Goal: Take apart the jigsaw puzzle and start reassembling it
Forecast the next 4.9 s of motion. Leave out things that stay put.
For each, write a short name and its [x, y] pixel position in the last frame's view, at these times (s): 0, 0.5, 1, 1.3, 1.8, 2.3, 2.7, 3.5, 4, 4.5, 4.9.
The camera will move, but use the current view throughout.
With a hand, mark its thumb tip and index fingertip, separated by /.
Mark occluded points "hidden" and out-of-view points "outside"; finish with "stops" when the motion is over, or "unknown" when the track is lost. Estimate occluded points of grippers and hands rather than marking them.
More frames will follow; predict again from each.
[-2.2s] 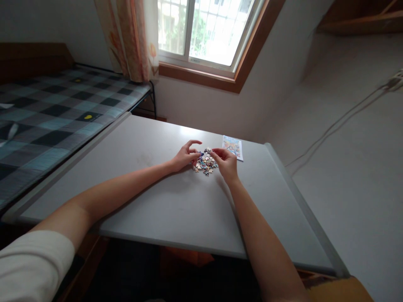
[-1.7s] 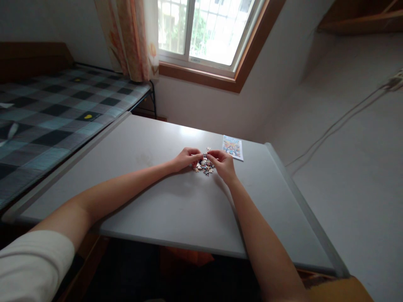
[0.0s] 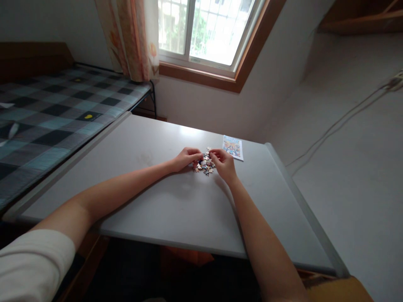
left hand: [204, 155]/[202, 160] [206, 160]/[204, 161] [206, 159]/[205, 149] [206, 158]/[203, 156] [206, 159]/[203, 156] [207, 159]/[203, 157] [206, 157]/[202, 156] [207, 156]/[200, 156] stops
right hand: [210, 153]/[208, 153] [208, 154]/[208, 156] [206, 155]/[206, 159] [207, 155]/[207, 159] [207, 156]/[206, 159] [207, 158]/[206, 161] [207, 156]/[207, 159] [206, 157]/[206, 159] [206, 159]/[205, 161] [209, 156]/[207, 158] [201, 167]/[205, 166]

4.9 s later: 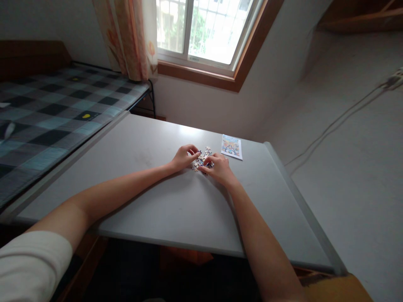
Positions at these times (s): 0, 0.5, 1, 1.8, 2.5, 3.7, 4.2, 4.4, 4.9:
left hand: [201, 154]/[198, 155] [202, 156]/[202, 156] [205, 158]/[202, 157] [206, 159]/[203, 158] [201, 160]/[202, 157] [203, 167]/[207, 149] [205, 173]/[206, 147] [202, 169]/[206, 146] [202, 166]/[205, 152]
right hand: [200, 167]/[204, 166] [202, 165]/[203, 164] [205, 156]/[205, 157] [206, 158]/[205, 159] [219, 154]/[217, 152] [211, 159]/[211, 154] [204, 159]/[201, 151] [206, 159]/[201, 152] [214, 159]/[208, 153]

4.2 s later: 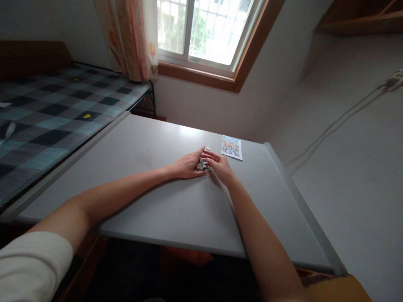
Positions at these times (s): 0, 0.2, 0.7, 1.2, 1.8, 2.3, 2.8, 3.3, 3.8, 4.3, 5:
pile of jigsaw puzzle pieces: [203, 164] [203, 164] [204, 162] [201, 164] [202, 163] [203, 165] [199, 165] [202, 166] [203, 166] [195, 166] [195, 166]
left hand: [206, 173]/[206, 147] [203, 169]/[207, 147] [203, 166]/[206, 152] [194, 153]/[202, 147] [208, 170]/[206, 149] [203, 163]/[207, 159] [193, 154]/[202, 150] [205, 162]/[206, 150] [201, 165]/[208, 164] [191, 152]/[199, 151] [197, 151]/[199, 150]
right hand: [205, 159]/[201, 151] [206, 160]/[201, 153] [214, 159]/[209, 153] [212, 158]/[208, 153] [208, 158]/[204, 148] [213, 160]/[208, 151] [211, 160]/[206, 154] [217, 159]/[213, 156] [215, 160]/[211, 159] [212, 160]/[210, 159] [201, 166]/[200, 163]

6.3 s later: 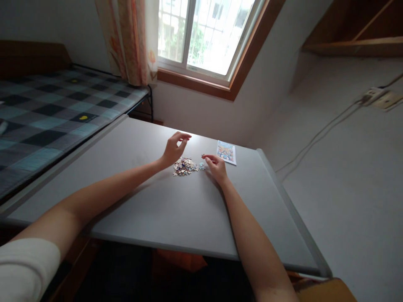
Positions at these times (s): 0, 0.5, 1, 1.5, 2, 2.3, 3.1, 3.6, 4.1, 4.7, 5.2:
pile of jigsaw puzzle pieces: [187, 166] [188, 166] [193, 165] [190, 164] [190, 166] [189, 166] [193, 165] [188, 165] [174, 158] [146, 145] [143, 144]
illustrated puzzle board: [226, 153] [226, 153] [226, 153] [226, 153] [226, 153] [226, 153] [226, 153] [226, 153] [226, 153] [227, 152] [192, 151]
left hand: [187, 139]/[191, 138] [187, 177]/[187, 155] [194, 171]/[196, 157] [192, 176]/[191, 152] [192, 175]/[191, 152] [191, 176]/[189, 152] [201, 173]/[204, 166] [195, 176]/[204, 166] [183, 164]/[189, 164] [157, 147]/[161, 146] [183, 162]/[186, 151]
right hand: [207, 158]/[202, 158] [201, 166]/[203, 162] [197, 168]/[195, 165] [198, 166]/[195, 165] [202, 161]/[197, 159] [204, 162]/[200, 159] [217, 160]/[213, 157] [217, 160]/[212, 158] [216, 160]/[211, 158] [218, 159]/[221, 155] [188, 168]/[187, 160]

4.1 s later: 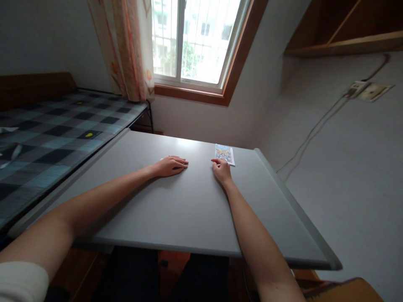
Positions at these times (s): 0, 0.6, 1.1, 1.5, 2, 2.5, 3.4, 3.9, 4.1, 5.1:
pile of jigsaw puzzle pieces: [174, 164] [147, 154] stops
illustrated puzzle board: [225, 154] [224, 155] [190, 155] [186, 155] [157, 132] [150, 135] [130, 142] stops
left hand: [183, 169]/[189, 169] [158, 155]/[161, 154] [183, 167]/[185, 157] [185, 165]/[184, 167] [145, 132]/[145, 132] unknown
right hand: [215, 163]/[210, 161] [216, 162]/[219, 158] [188, 173]/[187, 165] [201, 163]/[200, 159] [206, 162]/[202, 157] [204, 164]/[200, 160] [206, 165]/[214, 158] unknown

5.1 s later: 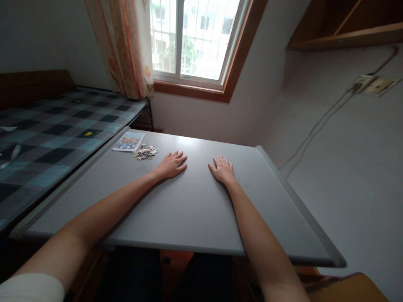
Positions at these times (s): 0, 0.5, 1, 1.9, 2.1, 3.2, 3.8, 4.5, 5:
pile of jigsaw puzzle pieces: [145, 152] [149, 152] [153, 152] [166, 159] [165, 158] [187, 163] stops
illustrated puzzle board: [128, 141] [128, 141] [128, 141] [128, 141] [128, 141] [128, 141] [137, 138] [155, 133] [220, 140]
left hand: [187, 166]/[187, 157] [159, 148]/[156, 139] [161, 154]/[160, 147] [150, 168]/[143, 155] [146, 165]/[138, 154] [193, 165]/[193, 158] [145, 146]/[140, 135] [156, 139]/[156, 139] [208, 160]/[211, 161]

